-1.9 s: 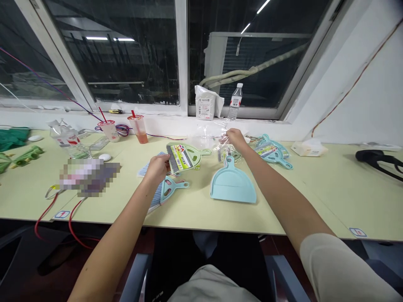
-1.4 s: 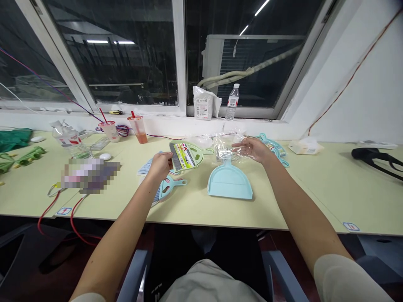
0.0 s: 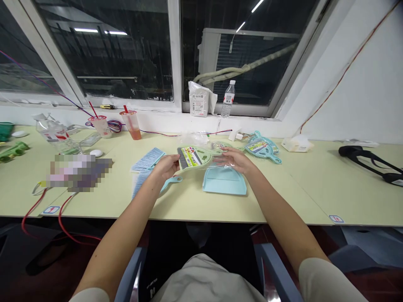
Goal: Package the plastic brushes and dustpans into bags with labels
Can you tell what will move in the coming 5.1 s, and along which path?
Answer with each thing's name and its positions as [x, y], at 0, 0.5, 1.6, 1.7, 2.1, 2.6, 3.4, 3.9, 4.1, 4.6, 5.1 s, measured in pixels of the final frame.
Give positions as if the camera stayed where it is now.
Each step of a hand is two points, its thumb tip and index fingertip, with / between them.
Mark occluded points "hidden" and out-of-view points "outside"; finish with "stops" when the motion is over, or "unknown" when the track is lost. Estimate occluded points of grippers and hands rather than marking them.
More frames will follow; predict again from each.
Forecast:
green dustpan and brush set with label: [195, 157] [197, 158] [201, 157] [203, 157] [207, 154] [201, 151] [207, 175] [207, 172] [205, 173] [205, 176] [204, 177]
clear plastic bag: [219, 160] [219, 164] [220, 163] [220, 163] [215, 161] [204, 158] [205, 176] stops
left hand: [180, 157]/[185, 154] [184, 155]/[186, 155] [186, 155]/[185, 155] [185, 156]/[184, 154] [181, 151]/[178, 150] [187, 147]/[183, 146] [195, 158]/[193, 156] [190, 154]/[192, 156] [194, 153]/[190, 160] [200, 160]/[189, 159] [197, 160]/[187, 158]
right hand: [222, 154]/[222, 149] [221, 157]/[221, 152] [226, 152]/[227, 150] [227, 152]/[228, 149] [232, 152]/[233, 149] [224, 160]/[228, 157] [217, 158]/[218, 154] [218, 157]/[219, 152] [216, 159]/[218, 153] [211, 158]/[213, 157] [210, 158]/[209, 152]

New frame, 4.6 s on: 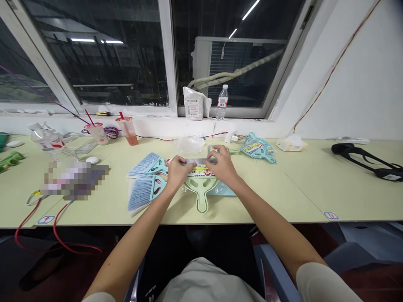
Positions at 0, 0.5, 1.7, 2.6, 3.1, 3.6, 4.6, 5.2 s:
green dustpan and brush set with label: [201, 179] [199, 179] [207, 170] [213, 148] [218, 145] [216, 149] [223, 149] [223, 149]
clear plastic bag: [200, 179] [199, 179] [204, 173] [212, 151] [218, 147] [216, 150] [220, 149] [220, 149]
light blue dustpan: [222, 189] [222, 189] [222, 189] [222, 189] [222, 189] [222, 189] [220, 178] [222, 172]
light blue hand brush: [147, 190] [147, 190] [147, 190] [147, 190] [147, 190] [147, 190] [150, 184] [207, 179]
left hand: [195, 164]/[185, 163] [192, 163]/[182, 162] [184, 162]/[186, 159] [198, 154]/[195, 149] [185, 163]/[186, 154] [182, 167]/[187, 165] [170, 183]/[171, 182] [212, 156]/[206, 157]
right hand: [206, 161]/[207, 159] [205, 161]/[204, 155] [219, 152]/[216, 151] [230, 153]/[225, 150] [237, 148]/[233, 142] [232, 151]/[229, 146] [221, 163]/[222, 164] [217, 158]/[219, 158]

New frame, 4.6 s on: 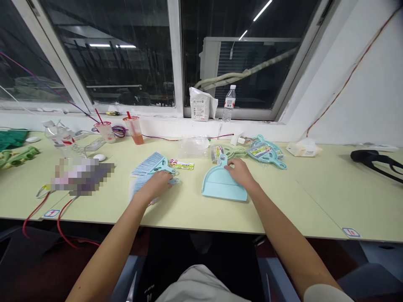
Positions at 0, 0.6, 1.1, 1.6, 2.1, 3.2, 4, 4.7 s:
light blue dustpan: [224, 183] [225, 177] [213, 183] [215, 182] [220, 177] [223, 174] [226, 164] [226, 164]
light blue hand brush: [150, 185] [206, 190] [212, 186] [215, 183] [217, 177] [219, 174] [222, 164] [222, 164]
yellow-green printed label: [183, 165] [183, 165] [183, 165] [183, 165] [183, 165] [179, 163] [223, 162] [221, 166]
left hand: [172, 184]/[173, 184] [216, 159]/[210, 159] [217, 160]/[208, 157] [212, 167]/[214, 169] [195, 157]/[197, 160] [189, 165]/[190, 167] [219, 176]/[218, 176] [216, 178]/[216, 160]
right hand: [226, 166]/[227, 167] [222, 160]/[224, 161] [215, 171]/[215, 171] [215, 168]/[218, 170] [220, 163]/[220, 164] [224, 163]/[224, 161] [229, 159]/[231, 157] [227, 160]/[230, 157]

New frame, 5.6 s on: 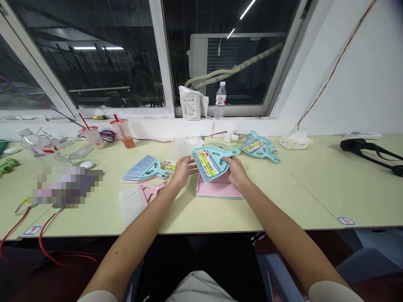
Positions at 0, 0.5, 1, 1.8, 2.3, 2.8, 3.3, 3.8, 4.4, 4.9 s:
light blue dustpan: [212, 163] [210, 163] [210, 162] [190, 150] [175, 149] [174, 150] [181, 152] [180, 153] [165, 146] [167, 148]
light blue hand brush: [212, 163] [209, 163] [209, 162] [190, 149] [174, 149] [174, 150] [180, 152] [179, 153] [164, 146] [167, 149]
yellow-green printed label: [207, 163] [202, 163] [202, 162] [180, 148] [167, 147] [165, 148] [171, 150] [173, 152] [158, 147] [156, 149]
clear plastic bag: hidden hidden hidden hidden hidden [195, 150] [217, 144] [210, 149] [198, 146] [202, 139]
left hand: [193, 156]/[194, 157] [200, 164]/[202, 159] [201, 162]/[202, 158] [178, 152]/[178, 149] [166, 153]/[165, 154] [164, 154]/[164, 155] [170, 155]/[170, 156] [170, 156]/[169, 158] [158, 154]/[154, 154] [160, 155]/[157, 155]
right hand: [222, 157]/[224, 155] [219, 159]/[221, 154] [218, 160]/[220, 154] [228, 145]/[229, 146] unknown

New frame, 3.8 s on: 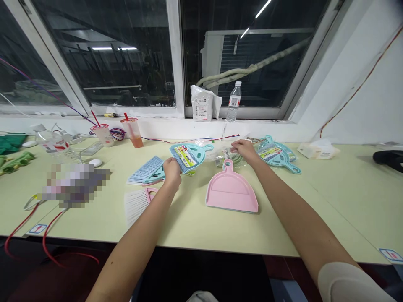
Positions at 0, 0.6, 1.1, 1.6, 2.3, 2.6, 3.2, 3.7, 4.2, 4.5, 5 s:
light blue dustpan: [190, 156] [174, 148] [177, 151] [190, 153] [195, 157] [198, 159] [203, 161] [207, 161] stops
light blue hand brush: [189, 156] [174, 148] [176, 151] [190, 153] [195, 157] [198, 159] [202, 161] [206, 161] stops
yellow-green printed label: [185, 157] [170, 151] [169, 153] [179, 154] [185, 157] [187, 158] [192, 160] [194, 160] [188, 158] [196, 162] [200, 164]
clear plastic bag: [222, 154] [209, 149] [213, 142] [233, 145] [235, 153] [233, 155] [228, 164] [230, 169] stops
left hand: [179, 159]/[178, 161] [167, 156]/[162, 156] [169, 157]/[165, 157] [179, 156]/[179, 154] [183, 158]/[183, 157] [186, 159]/[186, 158] [191, 159]/[192, 157] [193, 154]/[193, 156] [188, 155]/[186, 159] [197, 157]/[189, 164] [200, 160]/[191, 164]
right hand: [232, 146]/[232, 146] [222, 146]/[224, 142] [226, 136]/[223, 133] [249, 141]/[248, 139] [247, 150]/[247, 148] [244, 154]/[244, 151] [236, 157]/[237, 155] [232, 159]/[232, 155] stops

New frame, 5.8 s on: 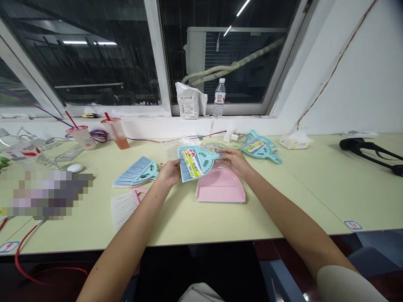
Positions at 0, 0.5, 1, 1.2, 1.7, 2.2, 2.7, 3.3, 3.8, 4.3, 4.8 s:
light blue dustpan: [198, 162] [198, 162] [194, 161] [193, 161] [191, 160] [195, 160] [199, 161] [199, 162] [201, 176] [202, 176] [203, 179]
light blue hand brush: [197, 162] [197, 162] [193, 161] [192, 161] [190, 160] [193, 160] [197, 161] [198, 162] [199, 176] [200, 176] [202, 179]
yellow-green printed label: [192, 163] [192, 163] [189, 162] [187, 162] [185, 162] [189, 162] [193, 163] [194, 164] [196, 177] [198, 177] [199, 182]
clear plastic bag: [219, 166] [219, 166] [217, 163] [217, 163] [215, 159] [217, 162] [221, 168] [220, 169] [222, 172] stops
left hand: [182, 160]/[184, 158] [182, 160]/[184, 158] [178, 158]/[180, 156] [178, 157]/[180, 155] [177, 158]/[177, 154] [179, 158]/[179, 154] [182, 157]/[181, 155] [180, 157]/[181, 157] [187, 156]/[187, 154] [185, 154]/[185, 156] [190, 159]/[188, 158]

